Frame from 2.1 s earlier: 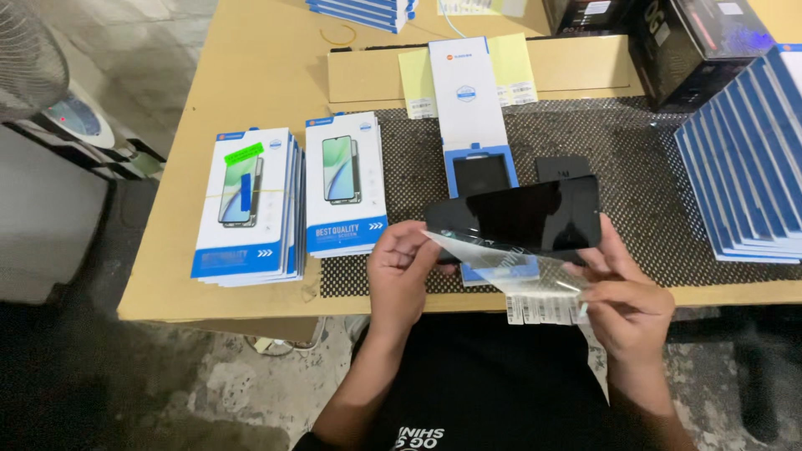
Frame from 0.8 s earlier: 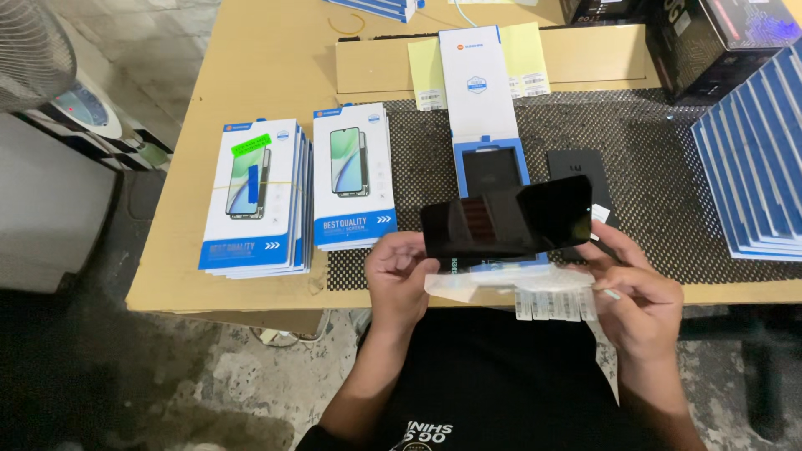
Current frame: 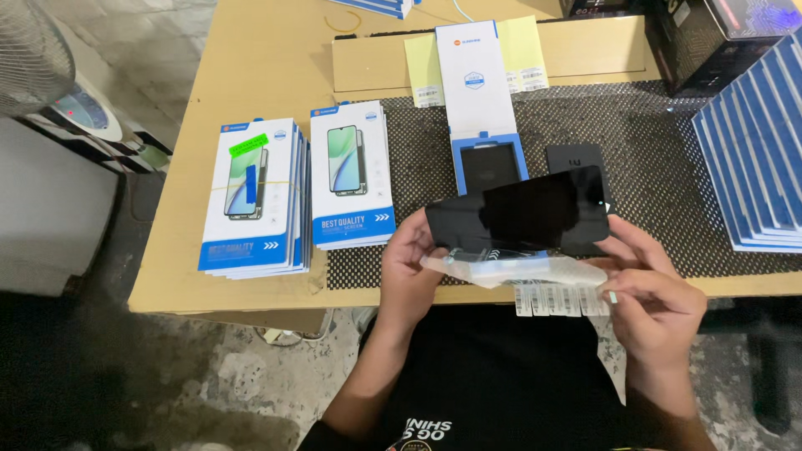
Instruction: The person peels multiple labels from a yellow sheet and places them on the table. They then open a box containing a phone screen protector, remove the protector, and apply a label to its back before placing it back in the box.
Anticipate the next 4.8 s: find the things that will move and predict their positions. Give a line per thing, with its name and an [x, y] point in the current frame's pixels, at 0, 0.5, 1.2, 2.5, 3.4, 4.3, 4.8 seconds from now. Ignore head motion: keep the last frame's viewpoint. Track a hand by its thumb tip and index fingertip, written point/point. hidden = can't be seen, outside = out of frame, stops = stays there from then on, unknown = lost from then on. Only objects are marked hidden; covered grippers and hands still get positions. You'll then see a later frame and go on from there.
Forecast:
phone screen panel with film and flex cable: [518, 214] [508, 222] [509, 257] [521, 261] [517, 268] [524, 260] [529, 264]
left hand: [447, 248]/[443, 209] [447, 253]/[451, 224] [435, 242]/[447, 238] [451, 247]/[461, 249] [448, 247]/[456, 257] [449, 246]/[458, 251] [452, 248]/[461, 251]
right hand: [612, 287]/[603, 284] [597, 266]/[597, 263] [598, 269]/[592, 260] [605, 248]/[602, 243] [608, 239]/[601, 237] [618, 247]/[611, 248] [625, 261]/[623, 270]

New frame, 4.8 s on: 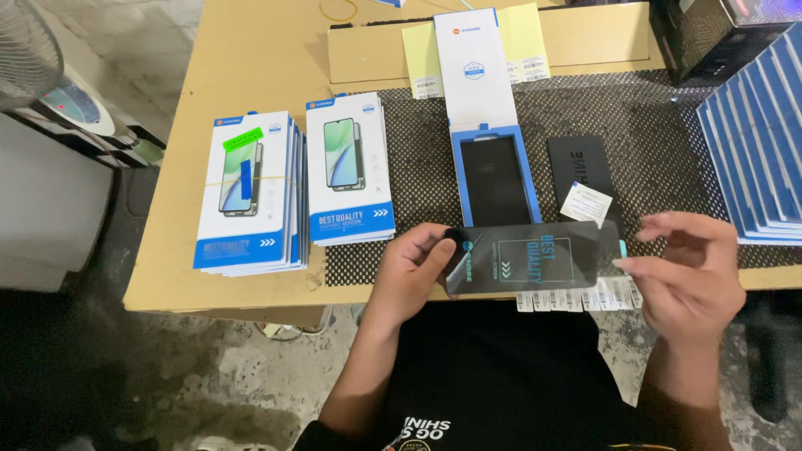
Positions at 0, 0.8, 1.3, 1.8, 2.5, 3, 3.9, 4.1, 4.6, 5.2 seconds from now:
phone screen panel with film and flex cable: [531, 258] [522, 232] [523, 230] [520, 228] [499, 196] [541, 195] [468, 196] [473, 199] [476, 201] [475, 215]
left hand: [452, 243]/[462, 246] [451, 243]/[458, 236] [452, 246]/[458, 238] [449, 246]/[455, 237] [461, 270]/[445, 245] [513, 259]/[504, 206] [476, 245]/[466, 199] [480, 250]/[469, 201] [482, 250]/[463, 177] [483, 271]/[492, 222]
right hand: [629, 254]/[628, 263] [532, 337]/[521, 248] [512, 329]/[507, 236] [619, 299]/[613, 218] [547, 287]/[529, 238] [532, 258]/[528, 220] [472, 282]/[516, 198] [471, 282]/[519, 201] [495, 281]/[517, 222] [497, 310]/[494, 268]

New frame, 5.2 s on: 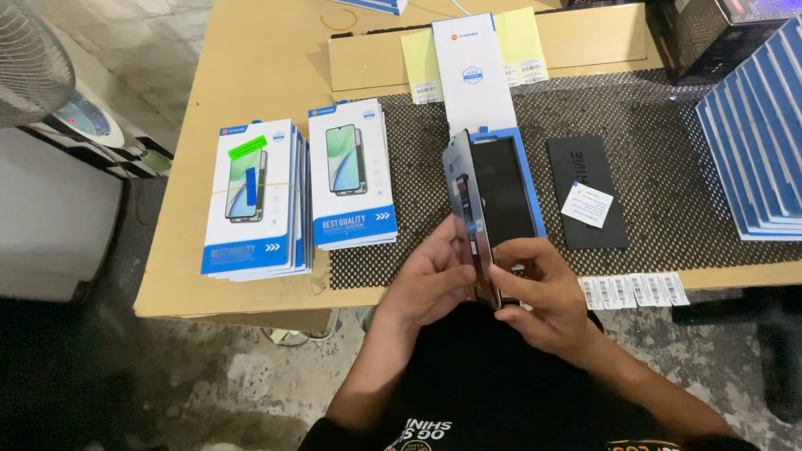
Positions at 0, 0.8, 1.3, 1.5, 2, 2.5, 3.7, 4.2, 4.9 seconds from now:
phone screen panel with film and flex cable: [471, 218] [493, 262] [519, 270] [524, 264] [540, 263] [537, 204] [541, 216] [516, 267] [524, 256]
left hand: [480, 273]/[488, 224] [495, 315]/[511, 254] [509, 323]/[518, 234] [497, 304]/[505, 233] [495, 287]/[507, 238] [532, 320]/[485, 206] [531, 314]/[530, 246] [497, 274]/[507, 234] [493, 213]/[475, 251]
right hand: [495, 311]/[492, 269] [511, 306]/[536, 214] [569, 255]/[569, 211] [593, 238]/[584, 222] [608, 242]/[605, 236] [554, 226]/[544, 193] [549, 226]/[527, 202] [532, 271]/[520, 272] [537, 265]/[529, 268]

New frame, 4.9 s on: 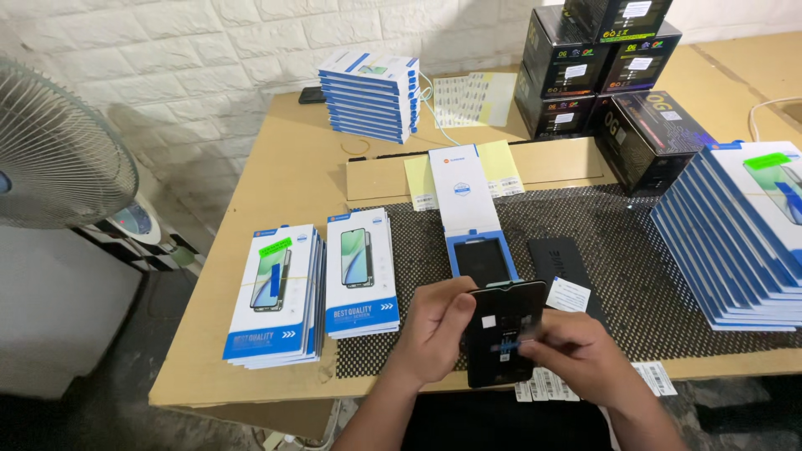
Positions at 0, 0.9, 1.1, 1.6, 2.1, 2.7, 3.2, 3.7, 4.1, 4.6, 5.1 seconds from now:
phone screen panel with film and flex cable: [505, 333] [512, 321] [507, 289] [485, 287] [489, 287] [481, 280] [481, 286] [466, 266] [465, 262] [467, 267] [467, 269]
left hand: [471, 293]/[461, 327] [456, 283]/[464, 265] [500, 313]/[503, 267] [477, 309]/[481, 275] [482, 309]/[485, 273] [477, 303]/[477, 267] [474, 311]/[481, 278] [460, 318]/[451, 266] [473, 340]/[459, 262] [478, 346]/[465, 272] [480, 341]/[458, 271]
right hand: [522, 345]/[515, 347] [533, 325]/[519, 296] [527, 306]/[527, 278] [528, 307]/[516, 294] [526, 306]/[514, 299] [495, 312]/[499, 316] [491, 329]/[496, 331] [503, 388]/[504, 382] [531, 347]/[509, 344] [492, 352]/[489, 360] [495, 357]/[487, 341]

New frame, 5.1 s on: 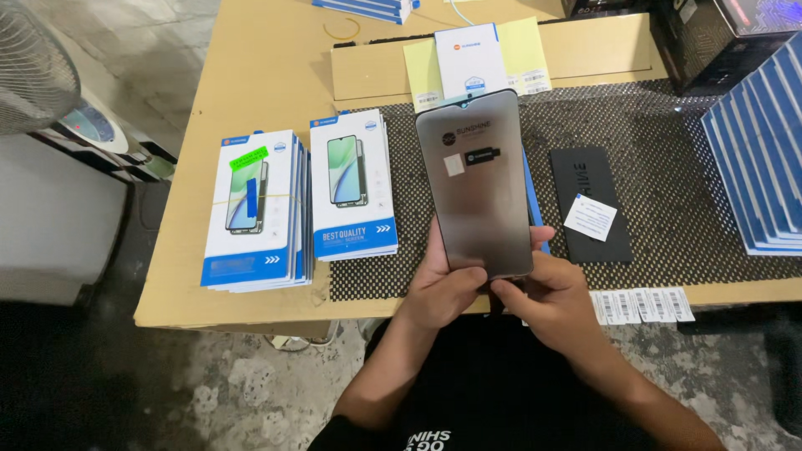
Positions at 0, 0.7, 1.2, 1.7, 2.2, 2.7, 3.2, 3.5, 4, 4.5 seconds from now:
left hand: [487, 274]/[466, 191] [500, 269]/[480, 194] [490, 264]/[475, 195] [486, 260]/[471, 193] [482, 257]/[467, 188] [481, 250]/[456, 175] [480, 250]/[456, 174] [479, 252]/[450, 176] [478, 254]/[455, 179] [480, 255]/[467, 184]
right hand: [500, 286]/[493, 269] [485, 286]/[485, 270] [501, 278]/[491, 270] [516, 274]/[494, 278] [521, 272]/[513, 291] [509, 277]/[505, 284] [506, 272]/[503, 277] [505, 272]/[511, 274] [509, 274]/[518, 279] [511, 268]/[515, 272]

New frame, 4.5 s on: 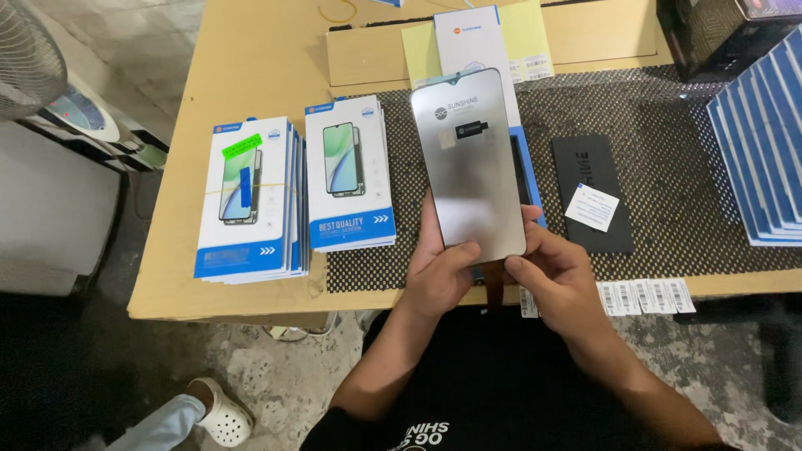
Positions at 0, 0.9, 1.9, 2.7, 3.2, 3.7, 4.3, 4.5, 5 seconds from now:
phone screen panel with film and flex cable: [470, 168] [436, 159] [444, 159] [479, 173] [487, 175] [479, 173] [473, 168] [472, 168] [477, 175]
left hand: [480, 246]/[466, 173] [448, 224]/[437, 157] [456, 223]/[446, 164] [501, 260]/[466, 169] [498, 253]/[475, 177] [490, 274]/[477, 182] [478, 275]/[462, 168] [476, 276]/[464, 169] [482, 273]/[466, 172]
right hand: [510, 259]/[515, 263] [502, 328]/[489, 281] [503, 330]/[501, 306] [539, 215]/[537, 205] [549, 236]/[550, 220] [564, 311]/[563, 300] [518, 390]/[508, 380] [522, 404]/[507, 393] [640, 299]/[623, 292]

